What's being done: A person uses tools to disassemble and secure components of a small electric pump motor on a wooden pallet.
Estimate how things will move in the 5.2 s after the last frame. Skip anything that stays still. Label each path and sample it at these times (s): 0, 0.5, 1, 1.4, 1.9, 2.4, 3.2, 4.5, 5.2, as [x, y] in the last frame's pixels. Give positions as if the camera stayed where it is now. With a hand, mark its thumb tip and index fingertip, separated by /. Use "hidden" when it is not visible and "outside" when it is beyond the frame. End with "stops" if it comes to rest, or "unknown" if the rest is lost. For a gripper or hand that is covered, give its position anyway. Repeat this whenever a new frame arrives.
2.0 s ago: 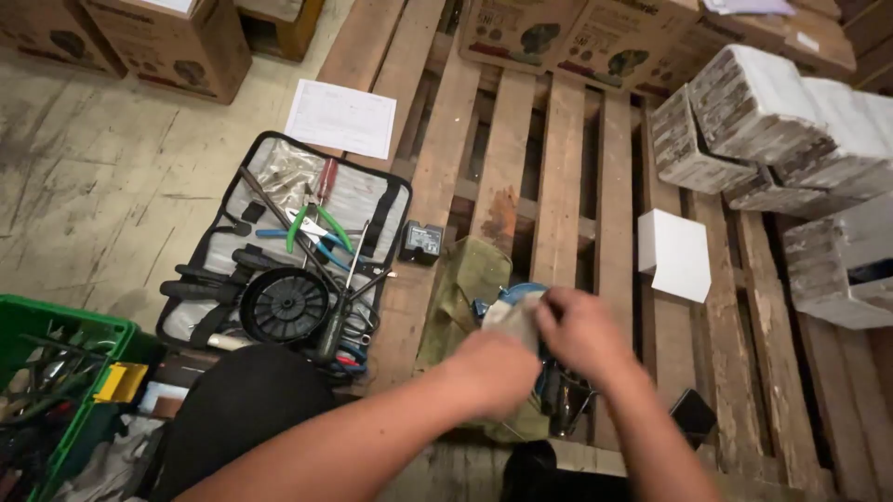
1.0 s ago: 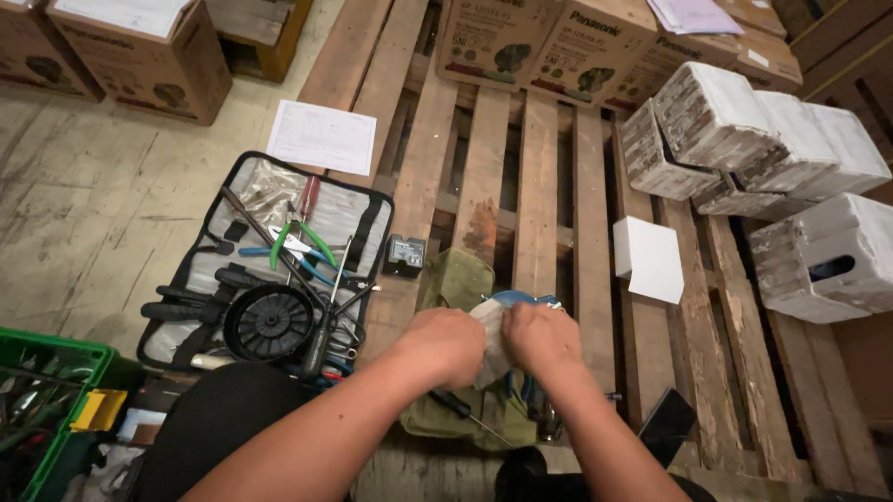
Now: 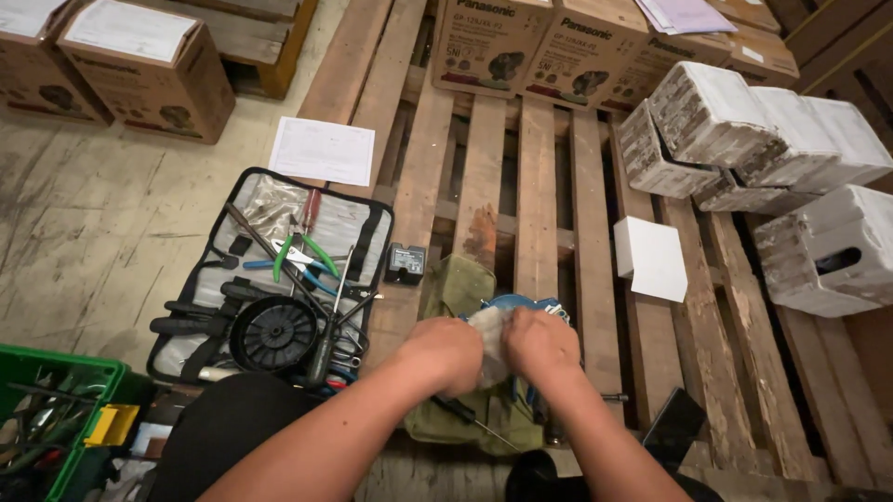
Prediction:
gray cloth rag: [491, 342] [492, 342] [494, 350] [493, 351] [494, 356] [504, 374] [489, 391] [506, 325] [486, 442]
left hand: [462, 370]/[462, 359] [463, 379]/[462, 364] [465, 377]/[464, 365] [468, 379]/[464, 366] [462, 374]/[460, 367] [493, 380]/[486, 339] [457, 395]/[456, 393] [489, 329]/[480, 319] [421, 249]/[416, 244]
right hand: [519, 325]/[524, 330] [517, 323]/[523, 338] [518, 325]/[522, 331] [515, 323]/[521, 331] [520, 326]/[521, 332] [505, 364]/[508, 380] [507, 332]/[520, 328] [515, 318]/[512, 302] [486, 411]/[494, 430]

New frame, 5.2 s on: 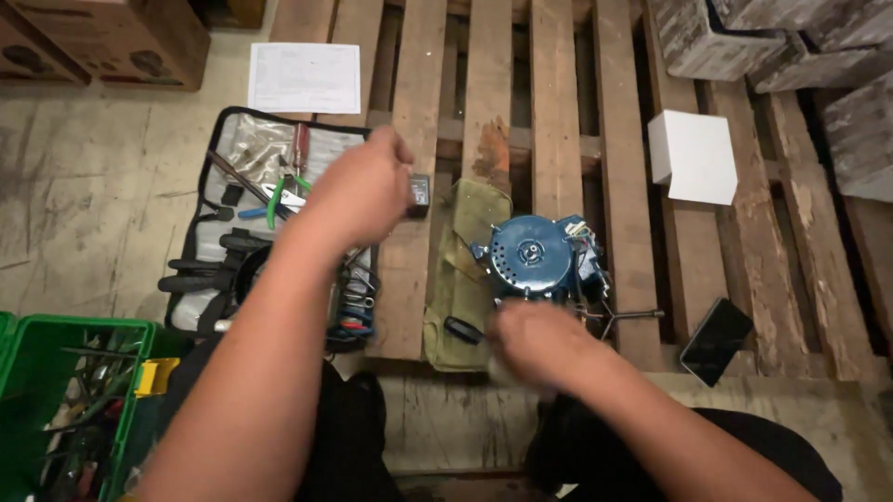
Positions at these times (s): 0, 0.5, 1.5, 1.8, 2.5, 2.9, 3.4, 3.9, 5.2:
gray cloth rag: [505, 370] [598, 391] [562, 346] stops
black plastic fan wheel: [255, 275] hidden hidden hidden hidden hidden [392, 237] [593, 235] [634, 217]
left hand: [405, 169]/[401, 164] [416, 182]/[405, 190] [306, 171]/[311, 167] [316, 165]/[325, 159] [321, 150]/[338, 151] [329, 149]/[348, 151] [325, 126]/[347, 149] [555, 190]/[539, 233] [566, 238]/[519, 214]
right hand: [501, 340]/[512, 357] [587, 369]/[566, 348] [272, 284]/[277, 283] [270, 270]/[280, 284] [263, 274]/[272, 270] [264, 281]/[284, 238] [375, 249]/[405, 185] [621, 261]/[607, 239] [600, 230]/[602, 217]

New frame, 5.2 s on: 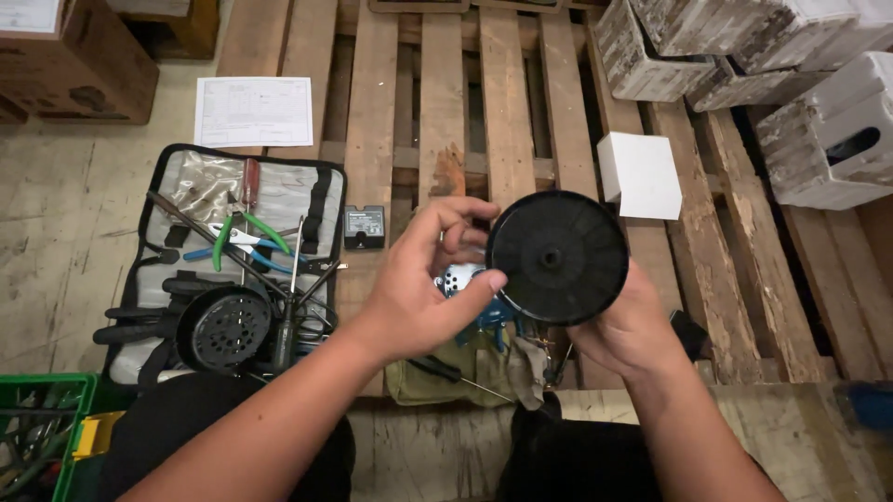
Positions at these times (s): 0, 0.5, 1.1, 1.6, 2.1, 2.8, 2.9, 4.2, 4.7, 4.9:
black plastic fan wheel: [557, 258] [545, 267] [606, 231] [600, 237] [599, 239] [597, 241] [598, 242] [526, 246] [482, 275] [482, 275]
left hand: [499, 277]/[453, 254] [503, 274]/[448, 259] [468, 288]/[469, 289] [478, 277]/[469, 283] [487, 284]/[474, 281] [493, 284]/[471, 281] [492, 287]/[473, 282] [465, 276]/[456, 265] [452, 254]/[439, 247] [462, 272]/[446, 254]
right hand: [537, 264]/[538, 251] [547, 242]/[551, 228] [593, 256]/[607, 227] [596, 261]/[603, 237] [594, 257]/[599, 237] [598, 252]/[595, 234] [601, 258]/[599, 231] [532, 261]/[528, 248] [482, 284]/[491, 278] [484, 283]/[486, 274]

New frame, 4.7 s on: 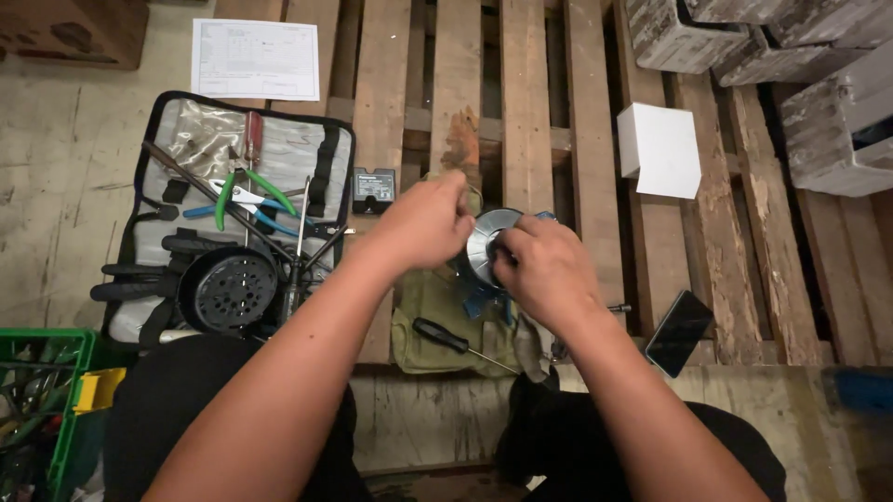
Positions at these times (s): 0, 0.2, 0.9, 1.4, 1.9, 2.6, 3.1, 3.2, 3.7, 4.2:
black-handled screwdriver: [463, 344] [463, 344] [463, 344] [463, 344] [463, 344] [463, 344] [463, 344] [463, 344] [463, 344] [434, 331]
left hand: [471, 222]/[458, 214] [481, 241]/[465, 221] [484, 256]/[448, 226] [485, 252]/[447, 234] [481, 210]/[475, 230] [488, 240]/[496, 230] [505, 252]/[512, 245] stops
right hand: [498, 255]/[507, 249] [501, 254]/[503, 244] [530, 247]/[553, 212] [527, 245]/[540, 230] [516, 265]/[550, 235] [517, 252]/[525, 216] [538, 265]/[536, 225] [543, 270]/[542, 238] [460, 385]/[465, 356] [449, 344]/[437, 327]

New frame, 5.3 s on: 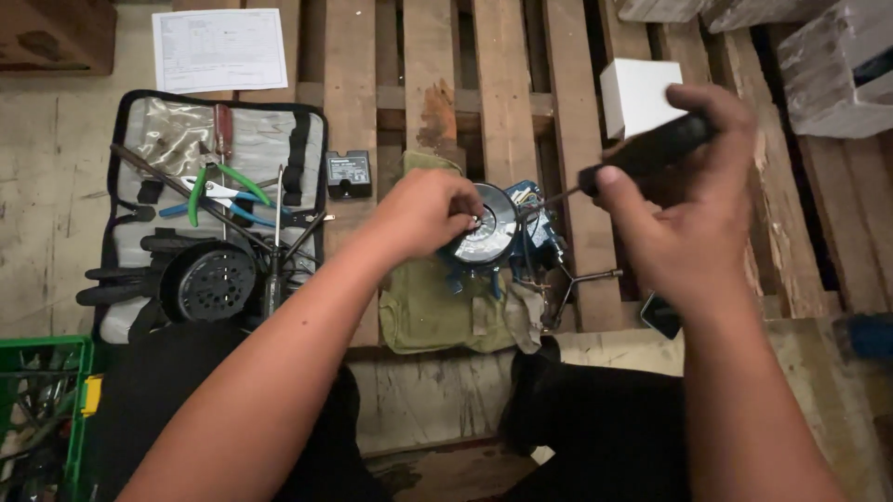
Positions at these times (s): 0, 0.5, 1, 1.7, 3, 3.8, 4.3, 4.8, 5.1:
black-handled screwdriver: [600, 179] [571, 174] [541, 181] [506, 185] [487, 176] [488, 174] [487, 170] [471, 168] [472, 173]
left hand: [469, 221]/[480, 218] [469, 222]/[481, 216] [473, 225]/[481, 219] [470, 226]/[478, 218] [489, 213]/[485, 220] [497, 225]/[492, 213] [495, 225]/[482, 216] [493, 223]/[490, 198] [484, 215]/[472, 217]
right hand: [610, 174]/[676, 100] [572, 179]/[619, 105] [547, 187]/[590, 113] [507, 211]/[511, 133] [500, 186]/[497, 100] [477, 190]/[489, 118] [475, 192]/[489, 117] [485, 185]/[481, 112] [484, 190]/[466, 116]

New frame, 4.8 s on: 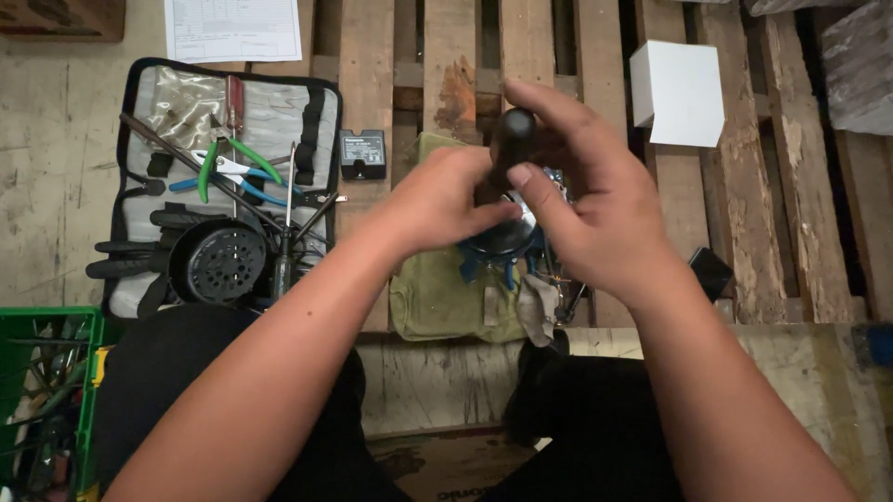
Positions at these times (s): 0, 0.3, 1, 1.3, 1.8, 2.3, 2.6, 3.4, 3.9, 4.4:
black plastic fan wheel: [501, 222] [501, 222] [501, 221] [498, 222] [491, 229] hidden hidden [505, 216] [466, 229] [395, 238]
blue pump motor: [511, 243] [511, 243] [511, 243] [511, 243] [511, 243] hidden hidden [531, 225] [511, 224] [472, 233]
black-handled screwdriver: [508, 153] [510, 159] [516, 151] [507, 147] [492, 165] [504, 143] [480, 159] [607, 220] [605, 244] [557, 211]
left hand: [516, 212]/[514, 186] [507, 203]/[493, 205] [491, 278]/[502, 173] [494, 277]/[515, 175] [497, 273]/[506, 190] [501, 258]/[511, 176] [504, 270]/[510, 185] [511, 272]/[506, 170] [453, 284]/[463, 172] [390, 279]/[410, 180]
right hand: [516, 173]/[517, 91] [515, 178]/[503, 94] [494, 156]/[507, 103] [472, 150]/[475, 136] [443, 175]/[463, 174] [463, 109]/[489, 128] [423, 158]/[445, 159] [581, 226]/[590, 220] [550, 219]/[575, 236] [502, 219]/[537, 208]

